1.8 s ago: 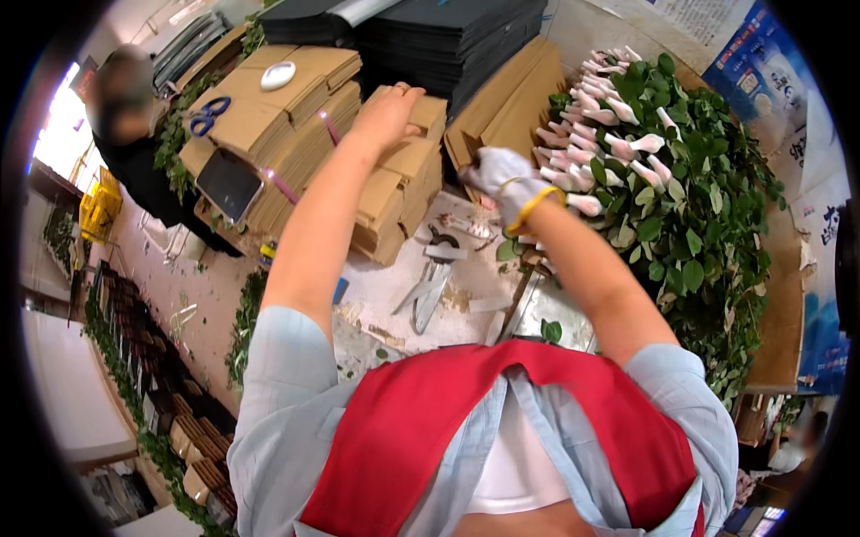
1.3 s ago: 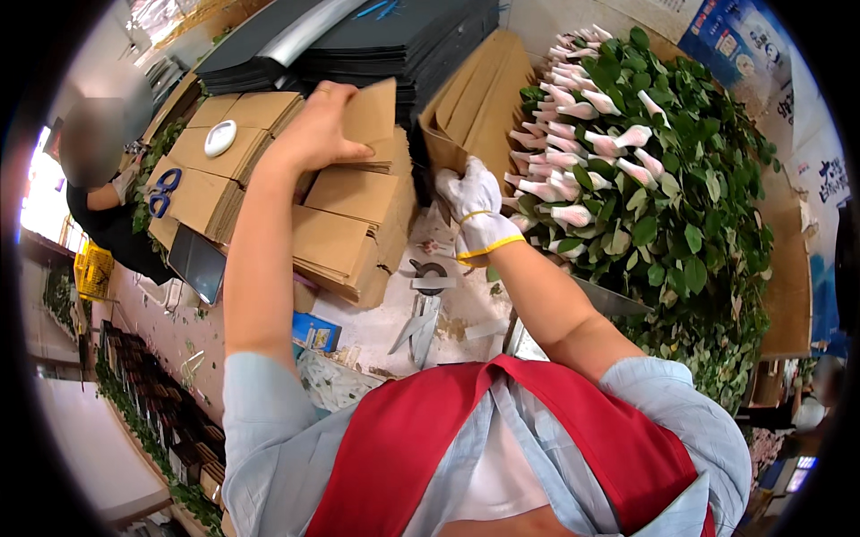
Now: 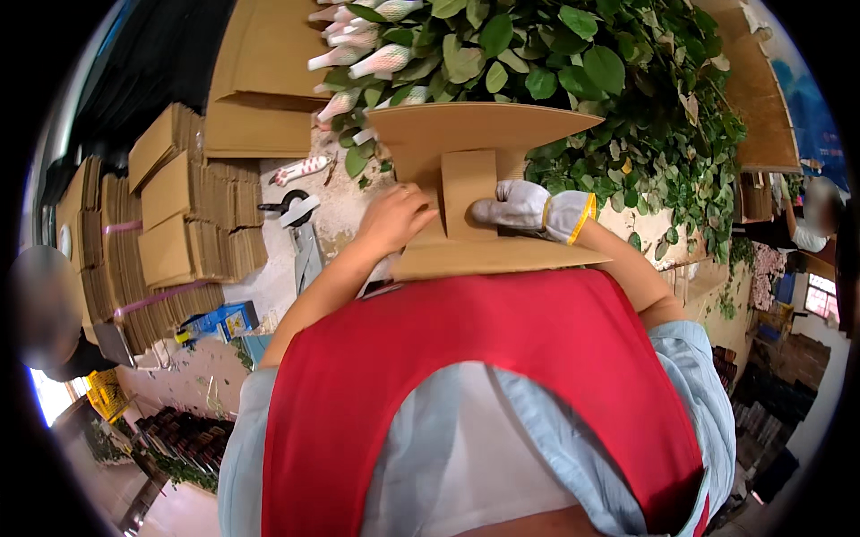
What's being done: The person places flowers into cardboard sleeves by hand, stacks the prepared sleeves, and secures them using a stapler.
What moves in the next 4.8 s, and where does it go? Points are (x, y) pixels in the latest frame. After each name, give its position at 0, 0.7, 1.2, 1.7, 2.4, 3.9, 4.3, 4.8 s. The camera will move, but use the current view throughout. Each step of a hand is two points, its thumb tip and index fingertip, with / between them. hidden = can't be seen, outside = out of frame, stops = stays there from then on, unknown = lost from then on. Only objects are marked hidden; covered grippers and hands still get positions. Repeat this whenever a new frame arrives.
small cardboard piece: (470, 193) (447, 202) (439, 183) (427, 186) hidden hidden hidden hidden
long plain cardboard sheet: (490, 188) (482, 195) (472, 181) (451, 157) hidden hidden hidden hidden
left hand: (435, 230)/(433, 205) (422, 241)/(435, 204) (431, 237)/(444, 194) (391, 192)/(399, 173) (581, 244)/(572, 232) (646, 124)/(628, 112) (648, 127)/(624, 111) (645, 119)/(625, 107)
right hand: (475, 213)/(469, 210) (460, 222)/(472, 228) (467, 207)/(481, 203) (552, 172)/(538, 141) (592, 327)/(598, 312) (593, 283)/(594, 276) (592, 288)/(593, 280) unknown

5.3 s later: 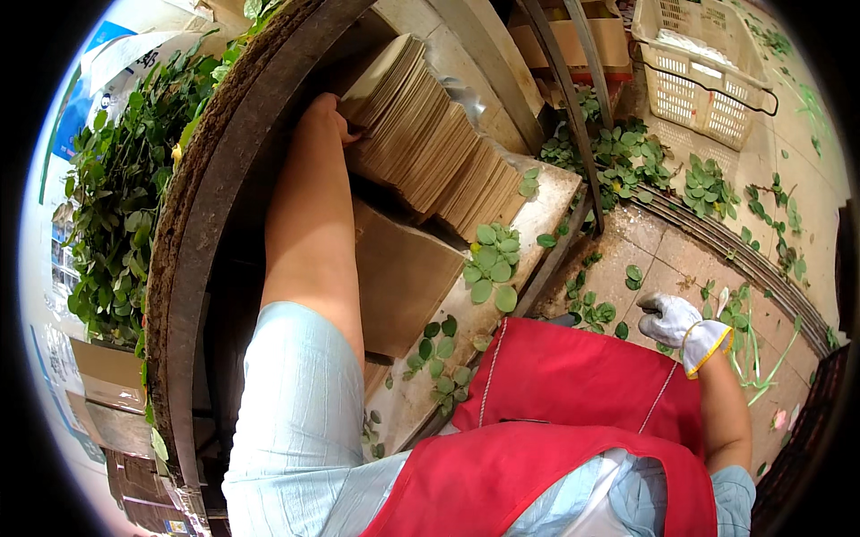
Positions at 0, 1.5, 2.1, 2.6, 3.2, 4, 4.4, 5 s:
stack of plastic-edged corrugated sheets: (376, 81) (386, 185) (559, 422) hidden (86, 261) (98, 306) (146, 382) (144, 378)
stack of long plain cardboard sheets: (139, 387) (139, 387) (139, 387) (139, 387) (148, 373) (141, 352) (124, 357) (150, 343)
left hand: (338, 95)/(331, 123) (321, 222)/(336, 207) outside unknown
right hand: (647, 322)/(645, 304) (668, 370)/(659, 355) (634, 455)/(606, 449) (187, 243)/(244, 240) (85, 266)/(99, 255) (115, 362)/(121, 345) (107, 345)/(108, 326) (153, 353)/(155, 342)

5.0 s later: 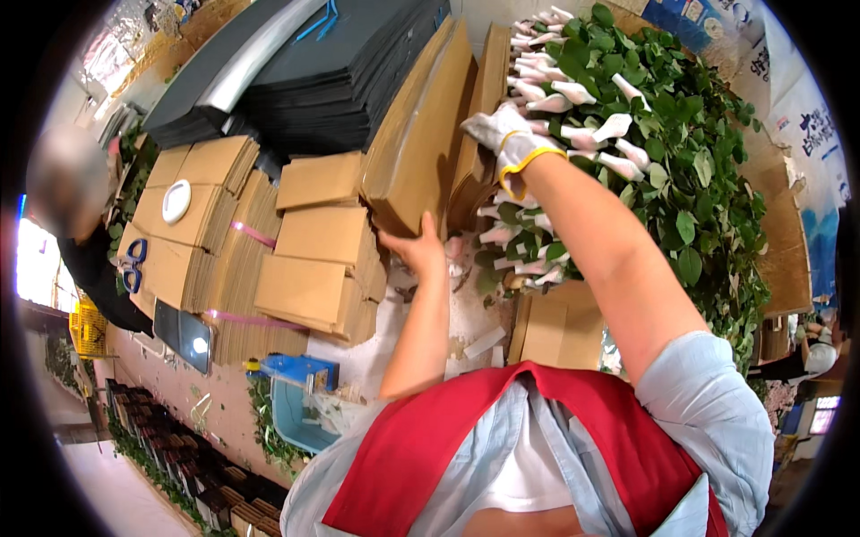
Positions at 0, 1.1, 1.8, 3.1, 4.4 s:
stack of plastic-edged corrugated sheets: (421, 134) (456, 135) stops
stack of long plain cardboard sheets: (481, 128) (499, 135) stops
grey stapler: hidden (420, 348) (417, 307) stops
plastic-edged corrugated sheet: hidden hidden hidden (604, 362) (591, 337)
left hand: (420, 216)/(373, 230) (427, 368)/(401, 345) (462, 348)/(455, 322) (521, 369)/(532, 349) (505, 372)/(517, 358)
right hand: (480, 147)/(471, 120) (633, 366)/(620, 354) (609, 382)/(589, 347) (595, 317)/(590, 292) (786, 259)/(787, 253)

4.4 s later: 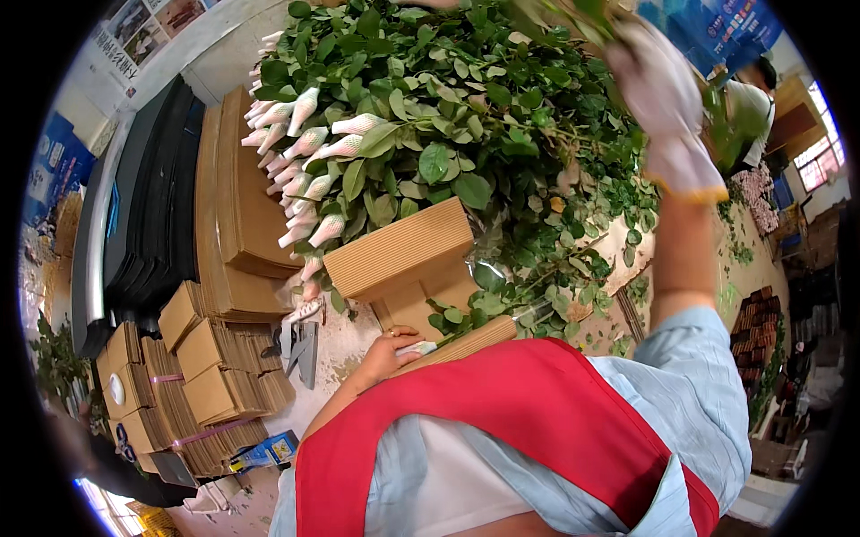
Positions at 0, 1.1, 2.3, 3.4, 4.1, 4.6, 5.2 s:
pink rose with leafy stem: (470, 322) hidden (454, 337) stops
pink rose with leafy stem: (591, 27) hidden (456, 312) (453, 323) (426, 325) stops
pink rose with leafy stem: hidden (459, 285) (456, 293) (458, 304) (437, 302) stops
pink rose with leafy stem: hidden hidden hidden outside (418, 286) (433, 285) (436, 287)
pink rose with leafy stem: hidden hidden hidden hidden hidden (462, 307) (467, 288)
left hand: (418, 356)/(420, 338) (416, 358)/(409, 333) (415, 340)/(405, 314) (412, 326)/(415, 310) (412, 318)/(409, 293) stops
right hand: (601, 53)/(599, 47) (529, 241)/(507, 228) (501, 277)/(511, 270) unknown

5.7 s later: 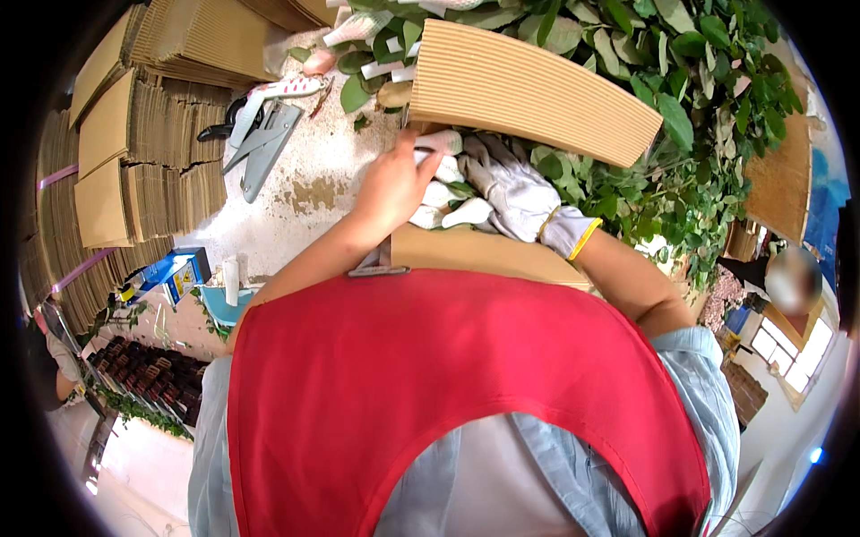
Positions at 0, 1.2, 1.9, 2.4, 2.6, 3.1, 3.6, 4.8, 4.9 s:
pink rose with leafy stem: (464, 195) (459, 195) (468, 200) (474, 204) (478, 205) hidden hidden (463, 208) (462, 208)
pink rose with leafy stem: (470, 142) (469, 145) (467, 146) (476, 150) (476, 150) (476, 150) (453, 148) (461, 146) (460, 147)
pink rose with leafy stem: (497, 211) (495, 213) (496, 211) (610, 230) (751, 188) (461, 190) (457, 190) (468, 192) (467, 193)
left hand: (434, 157)/(415, 136) (377, 221)/(368, 217) (447, 214)/(427, 202) (427, 225)/(449, 191) (430, 226)/(446, 191) (427, 225)/(442, 199) (431, 212)/(440, 184) (432, 190)/(447, 159) (432, 191)/(448, 161)
right hand: (486, 209)/(468, 163) (474, 217)/(456, 161) (477, 214)/(456, 154) (581, 229)/(557, 195) (700, 196)/(687, 163) (463, 189)/(469, 176) (454, 161)/(462, 155) (484, 154)/(479, 132) (485, 154)/(479, 131)

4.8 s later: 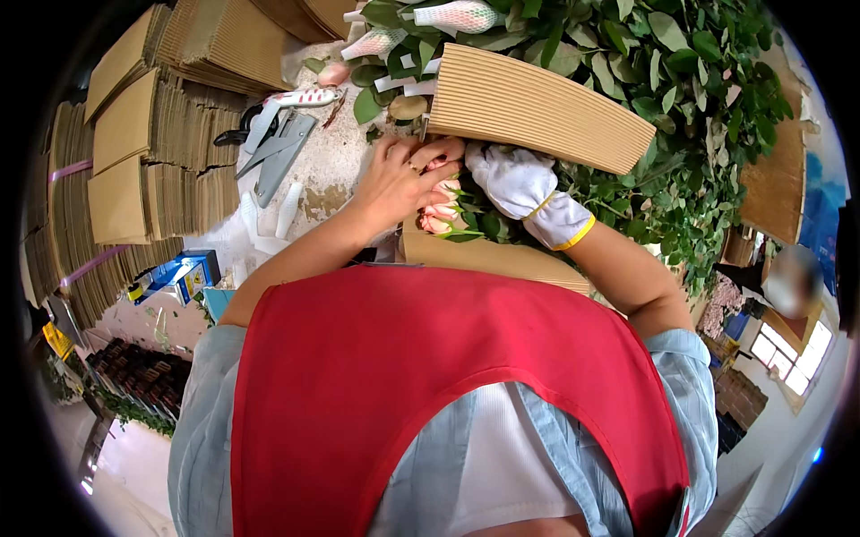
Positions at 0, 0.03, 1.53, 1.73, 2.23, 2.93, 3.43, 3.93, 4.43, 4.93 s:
pink rose with leafy stem: (464, 231) (463, 232) (448, 227) (458, 228) (465, 219) (482, 215) hidden hidden hidden hidden
pink rose with leafy stem: (470, 212) (469, 213) (453, 205) (463, 205) (472, 197) (485, 194) hidden hidden hidden hidden
pink rose with leafy stem: (470, 188) (470, 189) (470, 166) (469, 165) (476, 165) (488, 165) hidden hidden hidden hidden
pink rose with leafy stem: (473, 199) (472, 199) (464, 188) (469, 187) (475, 182) (487, 180) hidden hidden hidden hidden
long corrugated cardboard sheet: hidden hidden hidden hidden hidden outside (616, 61) (546, 99) (531, 128) (537, 127)
left hand: (439, 196)/(454, 166) (438, 197)/(455, 168) (434, 211)/(442, 174) (436, 211)/(445, 174) (436, 212)/(445, 174) (446, 211)/(455, 178) (449, 172)/(455, 197) (439, 209)/(458, 160) (458, 227)/(478, 166) (469, 187)/(492, 167)
right hand: (490, 162)/(485, 142) (491, 162)/(485, 141) (469, 231)/(479, 225) (489, 177)/(493, 162) (544, 184)/(543, 165) outside (490, 230)/(485, 179) (479, 216)/(461, 185) (444, 170)/(426, 91) (164, 161)/(131, 163)

